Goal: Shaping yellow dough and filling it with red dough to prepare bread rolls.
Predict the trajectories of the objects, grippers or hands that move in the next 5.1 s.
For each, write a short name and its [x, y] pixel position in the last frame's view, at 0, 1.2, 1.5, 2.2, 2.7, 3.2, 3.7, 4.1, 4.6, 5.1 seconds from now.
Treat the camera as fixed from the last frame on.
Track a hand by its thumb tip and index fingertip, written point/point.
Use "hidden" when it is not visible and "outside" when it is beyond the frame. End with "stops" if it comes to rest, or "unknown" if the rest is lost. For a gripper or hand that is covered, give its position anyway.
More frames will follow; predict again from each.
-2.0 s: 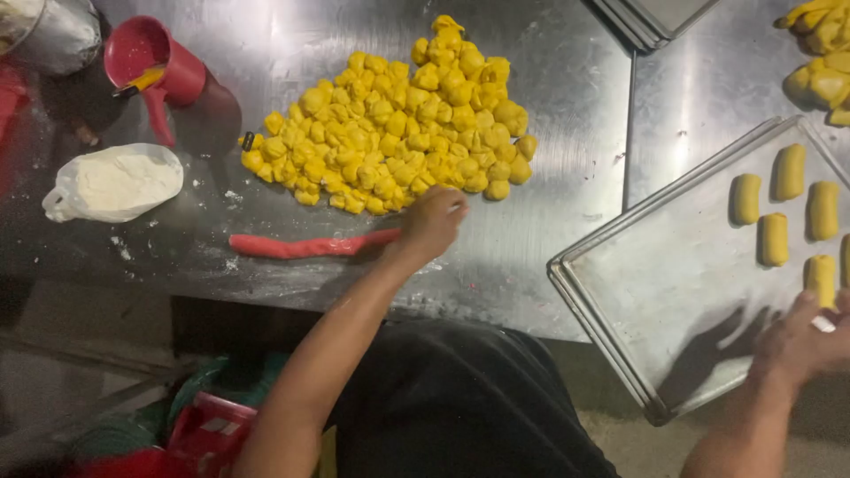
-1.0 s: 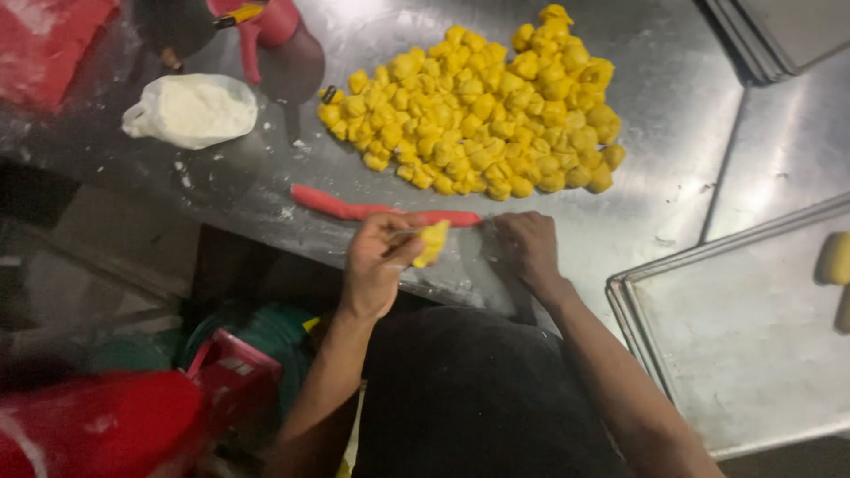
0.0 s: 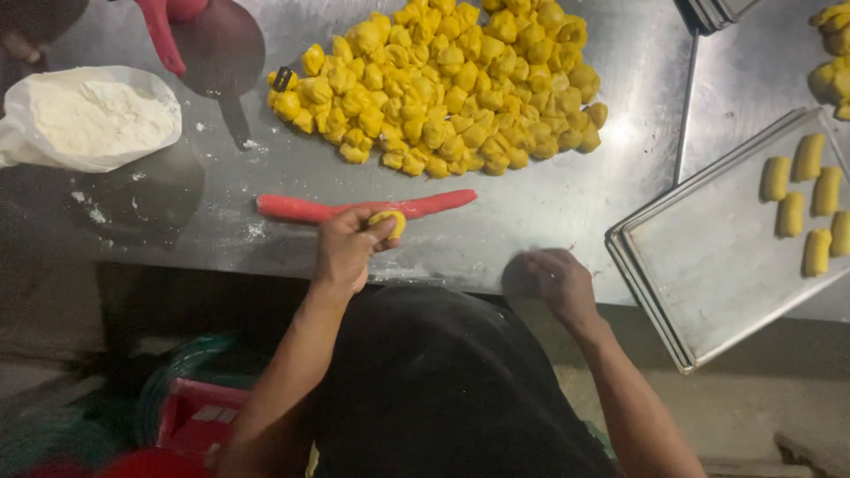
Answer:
yellow dough piece: [388, 223] [542, 228] [548, 208] [540, 225] [537, 235] [546, 221] [542, 236] [553, 215] [555, 210] [546, 213]
small red dough piece: hidden [546, 229] [550, 206] [540, 224] hidden hidden hidden hidden [550, 225] hidden
left hand: [387, 219]/[387, 210] [536, 229]/[522, 224] [546, 235]/[551, 225] [540, 239]/[534, 224] [539, 227]/[536, 218] [538, 224]/[539, 207] [538, 231]/[535, 223] [543, 227]/[544, 211] [544, 219]/[541, 210] [537, 219]/[542, 203]
right hand: [541, 261]/[537, 248] [561, 237]/[564, 223] [556, 230]/[555, 219] [567, 204]/[583, 174] [553, 227]/[555, 216] [557, 222]/[556, 211] [557, 241]/[553, 227] [568, 225]/[566, 203] [553, 262]/[559, 223] [564, 215]/[564, 199]

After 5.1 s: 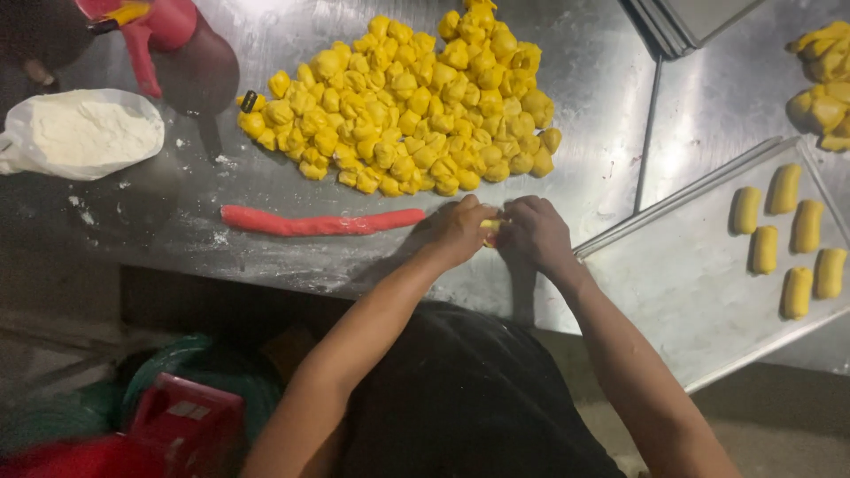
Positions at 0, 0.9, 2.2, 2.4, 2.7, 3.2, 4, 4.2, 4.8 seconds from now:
yellow dough piece: [493, 227] [486, 251] [463, 267] [501, 259] [572, 261] [706, 225] [726, 222] stops
yellow dough piece: [550, 139] [550, 139] [550, 139] [550, 139] [550, 139] [550, 139] [550, 139] [556, 144] [434, 241]
left hand: [488, 232]/[493, 217] [482, 253]/[488, 243] [283, 280]/[282, 275] [318, 269]/[317, 263] [367, 263]/[366, 258] [392, 263]/[390, 261] [406, 253]/[402, 252] [411, 260]/[405, 256] [436, 242]/[441, 232]
right hand: [506, 230]/[506, 213] [502, 261]/[497, 246] [462, 279]/[492, 255] [500, 273]/[513, 260] [576, 262]/[579, 244] [688, 228]/[710, 221] [640, 180]/[650, 171] [562, 142]/[573, 137] [458, 233]/[455, 223]

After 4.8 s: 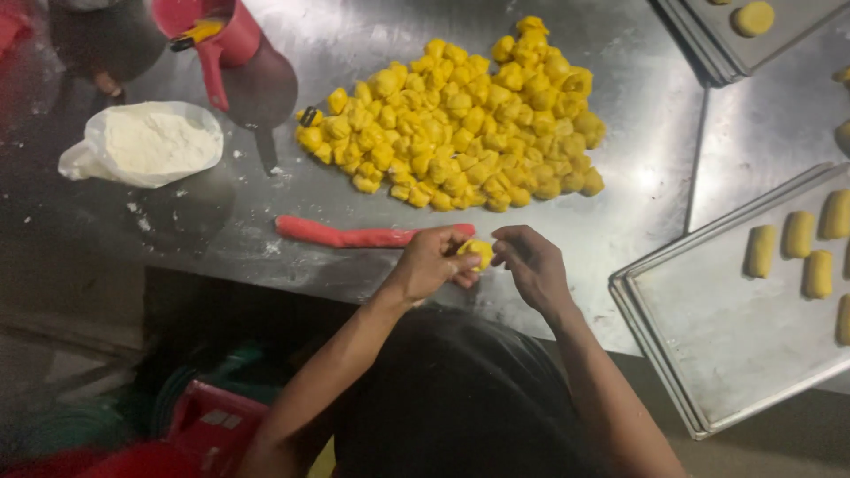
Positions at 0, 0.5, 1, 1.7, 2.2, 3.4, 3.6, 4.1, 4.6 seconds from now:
yellow dough piece: [477, 254] [331, 267] [335, 270] [568, 261] [559, 249] [553, 256] [544, 264] [551, 268] [536, 257]
small red dough piece: hidden hidden hidden [570, 261] [552, 252] hidden hidden hidden hidden
left hand: [477, 254]/[481, 245] [331, 269]/[335, 256] [338, 269]/[339, 261] [564, 263]/[572, 249] [547, 252]/[539, 250] [543, 254]/[547, 241] [539, 258]/[542, 249] [542, 272]/[545, 257] [517, 272]/[532, 249]
right hand: [498, 247]/[495, 237] [454, 237]/[455, 222] [494, 231]/[488, 227] [574, 262]/[575, 258] [566, 261]/[569, 251] [565, 257]/[564, 250] [558, 265]/[555, 254] [560, 277]/[554, 262] [530, 278]/[534, 250]

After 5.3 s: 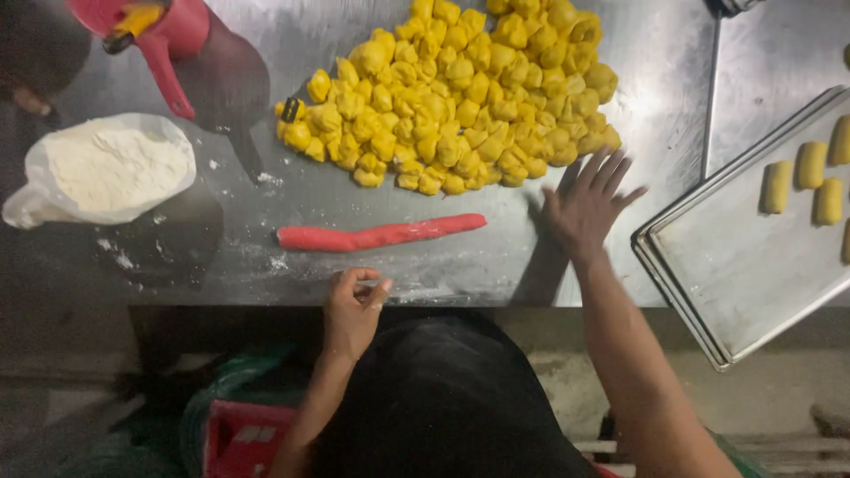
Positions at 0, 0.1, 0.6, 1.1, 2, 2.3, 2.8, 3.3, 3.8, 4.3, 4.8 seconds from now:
yellow dough piece: [557, 231] [554, 229] [639, 250] [823, 218] stops
yellow dough piece: [608, 138] [608, 138] [608, 138] [608, 138] [603, 219] [601, 249] [428, 222] [345, 260] [528, 210] [555, 242] [558, 237]
small red dough piece: hidden hidden hidden hidden hidden hidden hidden hidden [547, 220] [564, 245] [562, 239]
left hand: [386, 282]/[372, 276] [391, 278]/[378, 271] [450, 248]/[442, 239] [473, 249]/[464, 244] [628, 173]/[631, 165] [615, 257]/[622, 231] [441, 233]/[430, 196] [338, 268]/[336, 258] [532, 234]/[527, 206] [569, 241]/[566, 236] [561, 237]/[558, 232]
right hand: [546, 183]/[605, 152] [536, 239]/[580, 205] [651, 246]/[633, 233] [805, 227]/[819, 228] [717, 256]/[726, 244] [679, 245]/[687, 231] [500, 231]/[490, 210] [497, 214]/[492, 210] [559, 229]/[553, 209] [575, 242]/[578, 234] [575, 252]/[575, 236]

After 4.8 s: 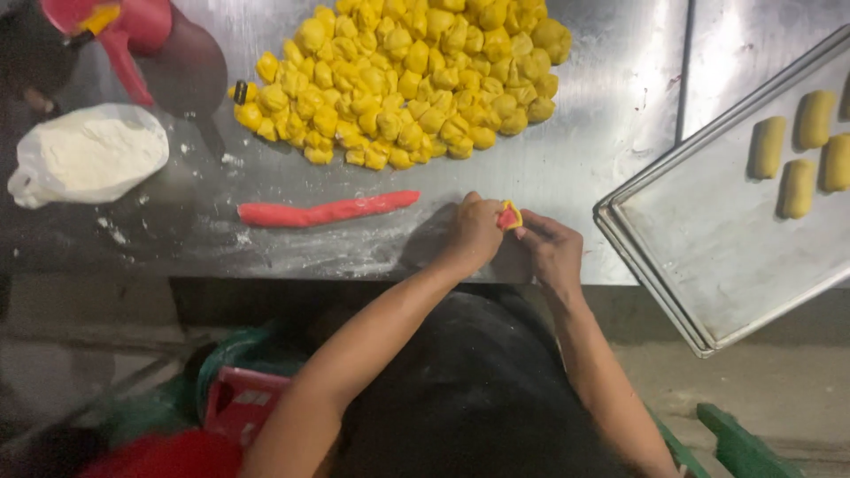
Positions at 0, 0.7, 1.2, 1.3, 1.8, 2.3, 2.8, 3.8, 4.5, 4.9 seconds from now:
yellow dough piece: [510, 216] [507, 209] [498, 224] [497, 225] [496, 232] [500, 242] [499, 238] hidden [552, 271] [810, 278]
small red dough piece: [506, 218] [508, 205] hidden hidden hidden [503, 247] hidden hidden hidden hidden
left hand: [505, 216]/[503, 211] [503, 215]/[502, 216] [457, 203]/[459, 188] [453, 206]/[453, 195] [509, 216]/[511, 200] [499, 229]/[499, 217] [504, 245]/[509, 228] [313, 248]/[303, 244] [391, 238]/[387, 229] [456, 237]/[451, 230]
right hand: [518, 231]/[521, 214] [512, 231]/[509, 215] [510, 164]/[528, 139] [488, 180]/[503, 139] [526, 230]/[518, 207] [524, 230]/[520, 216] [519, 246]/[510, 230] [479, 148]/[540, 112] [593, 264]/[575, 244] [777, 274]/[783, 268]

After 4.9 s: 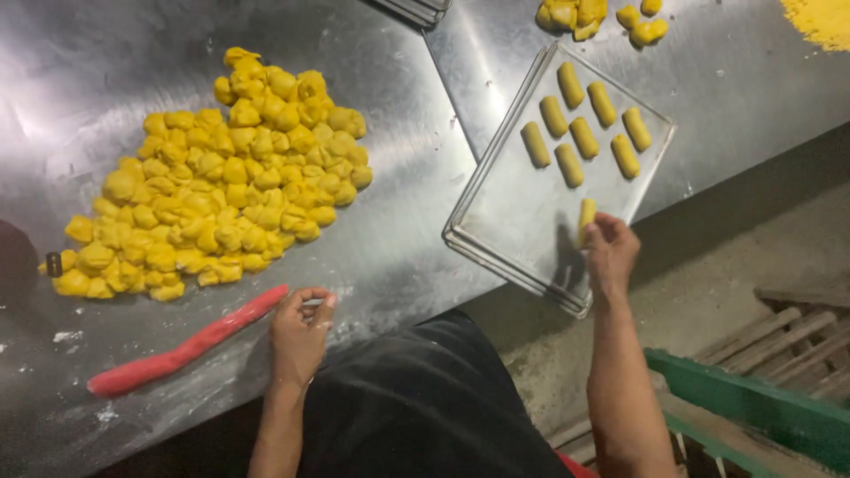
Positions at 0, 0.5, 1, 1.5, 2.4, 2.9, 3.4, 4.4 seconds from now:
yellow dough piece: [586, 222] [627, 214] [627, 214] hidden hidden hidden hidden hidden
long knife with wooden handle: outside outside outside outside outside outside outside [110, 267]
left hand: [332, 300]/[326, 296] [343, 298]/[336, 298] [428, 282]/[377, 238] [264, 330]/[239, 318] outside outside outside [192, 394]/[230, 373]
right hand: [590, 224]/[593, 218] [580, 182]/[588, 173] [414, 147]/[329, 157] [298, 288]/[289, 261] [273, 308]/[263, 265] unknown

